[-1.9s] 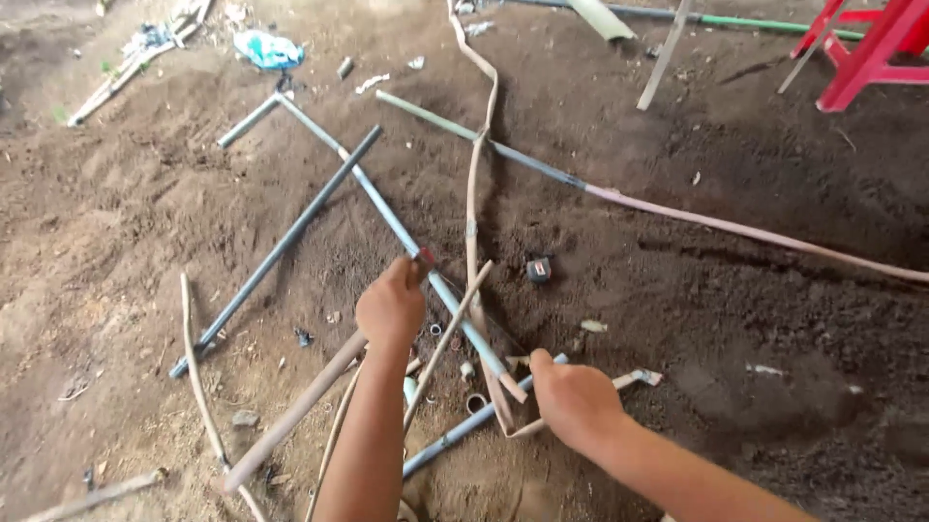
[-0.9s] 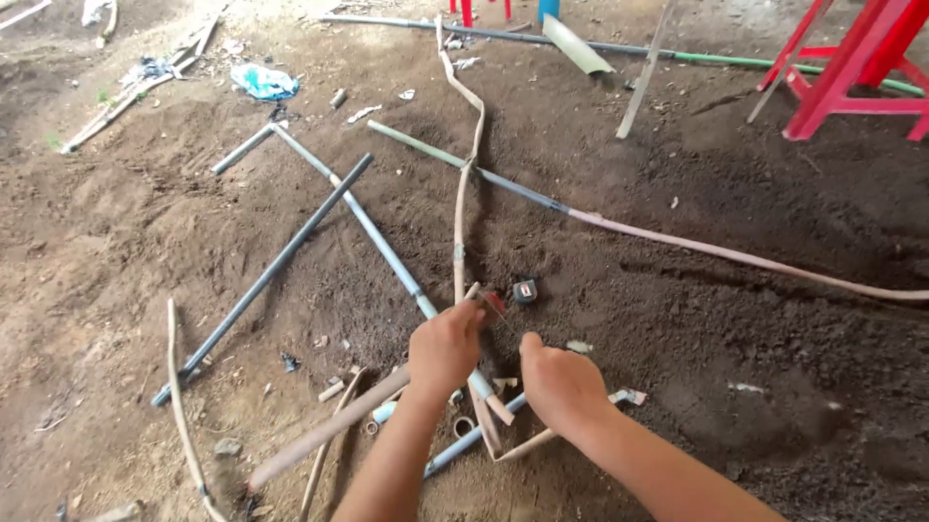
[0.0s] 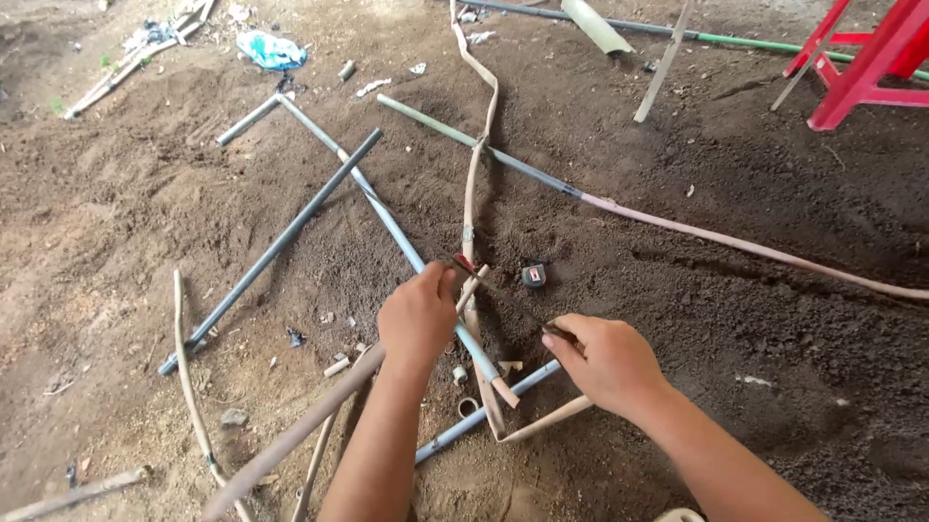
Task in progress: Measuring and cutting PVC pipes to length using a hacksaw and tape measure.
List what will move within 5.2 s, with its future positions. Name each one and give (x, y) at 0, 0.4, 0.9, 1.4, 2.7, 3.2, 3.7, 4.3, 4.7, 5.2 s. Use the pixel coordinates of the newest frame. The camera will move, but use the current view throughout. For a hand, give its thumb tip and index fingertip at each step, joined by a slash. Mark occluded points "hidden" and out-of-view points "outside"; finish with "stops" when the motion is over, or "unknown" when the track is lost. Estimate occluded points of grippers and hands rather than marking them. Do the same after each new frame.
hacksaw blade with black handle: (496, 293) (462, 275) (489, 260) (483, 254) (516, 189) (566, 165) (554, 167) (558, 168) (594, 146) (582, 146)
flattened gray-brown pipe: (334, 397) (294, 409) (348, 381) (376, 419) (507, 298) (529, 308) (542, 326) (545, 324) (556, 336) (415, 363)
left hand: (450, 273)/(447, 281) (455, 283)/(442, 299) (488, 285)/(477, 286) (501, 291)/(500, 296) (511, 295)/(513, 267) (544, 308)/(540, 288) (561, 332)/(558, 309) (563, 329)/(544, 295) (576, 353)/(570, 323) (534, 300)/(539, 307)
right hand: (552, 337)/(556, 326) (556, 354)/(554, 369) (539, 340)/(538, 330) (568, 319)/(562, 315) (579, 320)/(561, 338) (573, 315)/(567, 312) (560, 325)/(560, 310) (564, 321)/(566, 314) (579, 317)/(578, 307) (599, 300)/(575, 288)

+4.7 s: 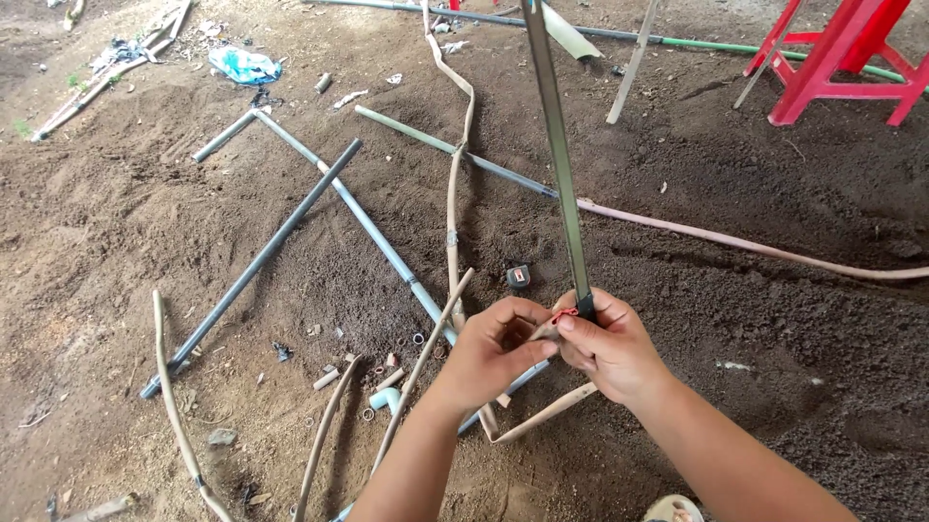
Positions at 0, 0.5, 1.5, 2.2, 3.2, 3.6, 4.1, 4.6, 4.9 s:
hacksaw blade with black handle: (559, 152) (547, 152) (461, 243) (464, 250) (463, 298) (456, 317) (453, 304) (450, 299) (453, 337)
flattened gray-brown pipe: (534, 336) (397, 370) (370, 398) (361, 396) (332, 395) (328, 408) (339, 411) (337, 399) (305, 419)
left hand: (554, 351)/(547, 322) (510, 302)/(515, 308) (477, 292)/(481, 286) (482, 296)/(484, 297) (442, 303)/(450, 307) (414, 290)/(413, 291) (424, 300)/(428, 302) (437, 308)/(436, 310) (397, 303)/(397, 300)
right hand: (555, 317)/(554, 307) (573, 298)/(549, 289) (538, 336)/(539, 324) (517, 327)/(522, 327) (506, 350)/(504, 355) (507, 375)/(507, 379) (490, 351)/(488, 366) (490, 354)/(489, 351) (520, 389)/(515, 393)

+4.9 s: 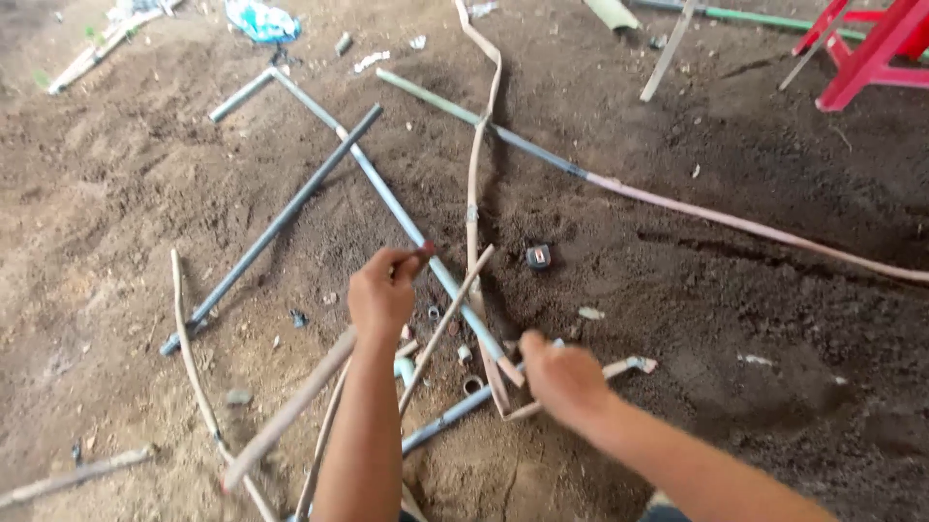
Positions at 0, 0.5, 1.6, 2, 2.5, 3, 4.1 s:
hacksaw blade with black handle: (472, 300) (481, 254) (455, 291) (464, 291) (489, 280) (538, 252) (511, 246)
flattened gray-brown pipe: (322, 373) (367, 357) (308, 360) (295, 366) (297, 359) (334, 373) (394, 363)
left hand: (417, 262)/(417, 259) (459, 279)/(465, 265) (363, 242)/(363, 241) (349, 237)/(350, 236) (369, 229)/(369, 226) (441, 247)/(445, 254) (508, 290)/(506, 286)
right hand: (538, 356)/(533, 360) (515, 300)/(513, 306) (518, 350)/(529, 357) (520, 340)/(530, 340) (580, 338)/(585, 342) (606, 334)/(610, 336) (536, 312)/(539, 310)

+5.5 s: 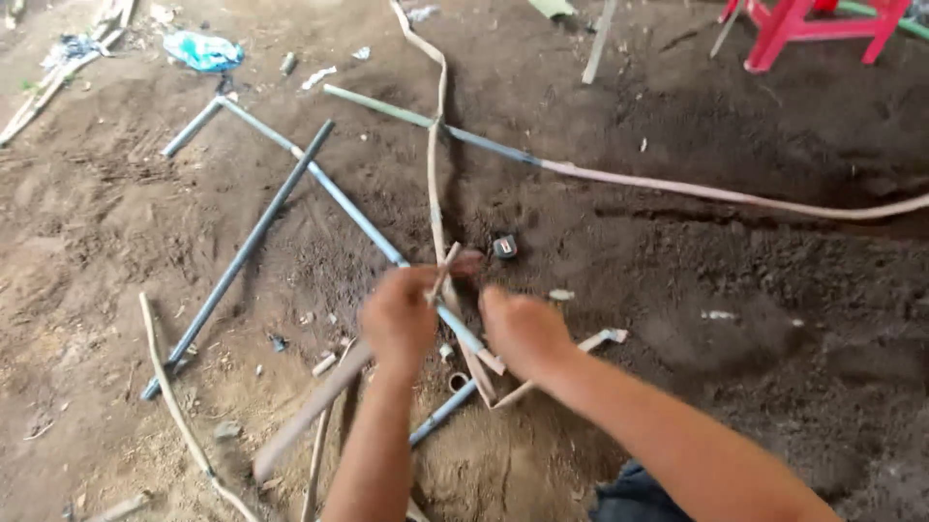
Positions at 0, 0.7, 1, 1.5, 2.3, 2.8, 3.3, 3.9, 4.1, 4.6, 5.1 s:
hacksaw blade with black handle: (464, 261) (509, 152) (515, 157) (503, 165) (548, 174) (547, 171) (537, 177) (556, 189) (573, 190) (566, 216) (647, 242)
flattened gray-brown pipe: (348, 368) (387, 361) (474, 359) (517, 365) (433, 387) (436, 386) (439, 375) (440, 368) (436, 369) (430, 381) (571, 437)
small red pipe ring: hidden (515, 297) (528, 301) (537, 317) (538, 301) (539, 301) (542, 316) (545, 320) (548, 316) (537, 318) (613, 294)
left hand: (423, 275)/(431, 280) (490, 308)/(488, 300) (491, 311)/(498, 305) (496, 352)/(534, 336) (554, 343)/(527, 313) (559, 339)/(534, 312) (557, 346)/(535, 330) (550, 341)/(536, 330) (550, 339)/(536, 325) (537, 342)/(522, 329) (568, 365)/(549, 362)
right hand: (494, 312)/(497, 313) (524, 299)/(519, 287) (548, 287)/(519, 290) (549, 301)/(521, 306) (556, 294)/(540, 286) (555, 290)/(541, 286) (548, 290)/(545, 308) (544, 291)/(556, 319) (555, 286)/(565, 317) (539, 285)/(548, 307) (627, 272)/(629, 297)

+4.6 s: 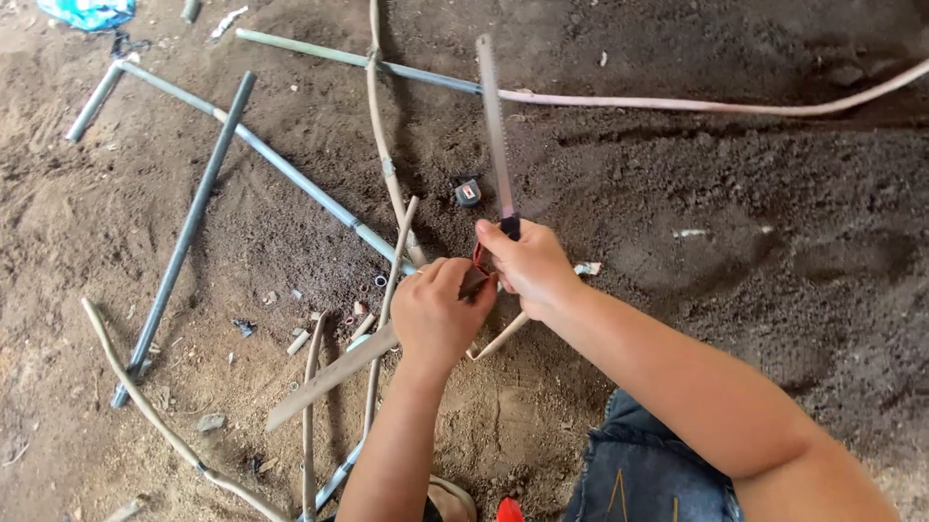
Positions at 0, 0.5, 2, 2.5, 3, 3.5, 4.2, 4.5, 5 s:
hacksaw blade with black handle: (498, 138) (589, 155) (501, 217) (494, 217) (484, 220) (471, 221) (475, 222) (491, 222) (446, 229)
flattened gray-brown pipe: (377, 345) (531, 375) (480, 320) (480, 321) (476, 324) (422, 350) (477, 327) (475, 323) (421, 363)
small red pipe ring: (482, 258) (559, 219) (512, 299) (511, 301) (508, 305) stops
left hand: (486, 283)/(468, 272) (520, 303)/(500, 302) (518, 312)/(504, 294) (514, 315)/(502, 307) (507, 312)/(501, 303) (508, 305)/(508, 295) (499, 303)/(506, 299) (495, 302)/(502, 298) (497, 306)/(502, 307)
right hand: (479, 223)/(491, 245) (571, 193)/(575, 219) (521, 294)/(520, 288) (522, 304)/(516, 290) (516, 305)/(513, 298) (512, 309)/(516, 306) (504, 293)/(508, 299) (503, 289)/(505, 297) (514, 304)/(511, 308)

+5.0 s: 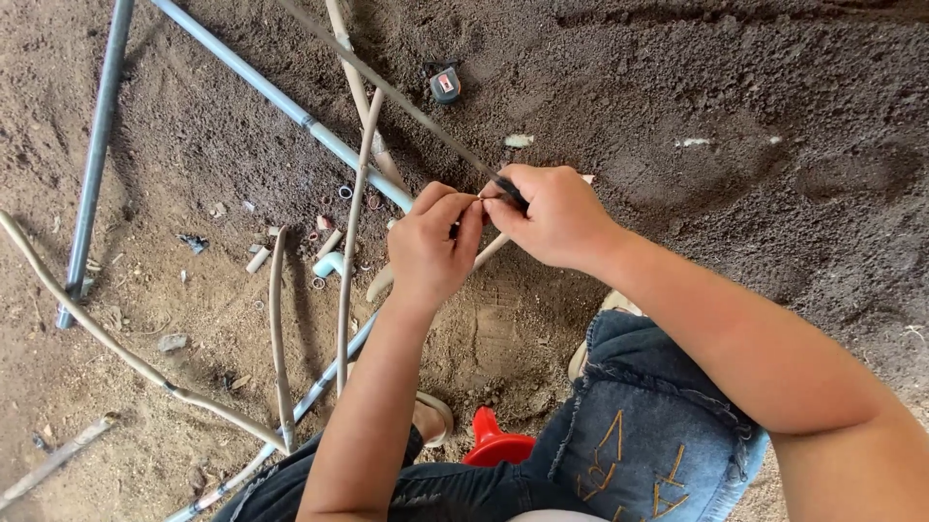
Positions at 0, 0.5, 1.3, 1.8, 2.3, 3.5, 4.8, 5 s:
hacksaw blade with black handle: (399, 99) (467, 87) (556, 54) (519, 49) (490, 31) (384, 120) (451, 70) (419, 96)
flattened gray-brown pipe: (383, 280) (455, 233) (511, 279) (523, 291) (484, 283) (452, 253) (233, 365) (294, 318)
small red pipe ring: (480, 199) (486, 196) (472, 186) (452, 178) (439, 175) hidden (470, 238) (470, 238)
left hand: (474, 204)/(480, 204) (478, 198)/(493, 198) (436, 196)/(452, 176) (410, 187)/(416, 173) (395, 186)/(403, 176) (286, 245)/(344, 168) (362, 291)/(348, 277) (410, 289)/(389, 267)
right hand: (495, 201)/(491, 206) (500, 194)/(494, 199) (502, 158)/(488, 164) (494, 169)/(478, 168) (482, 169)/(474, 167) (443, 235)/(451, 243) (492, 185)/(480, 192) (480, 206)/(470, 215)

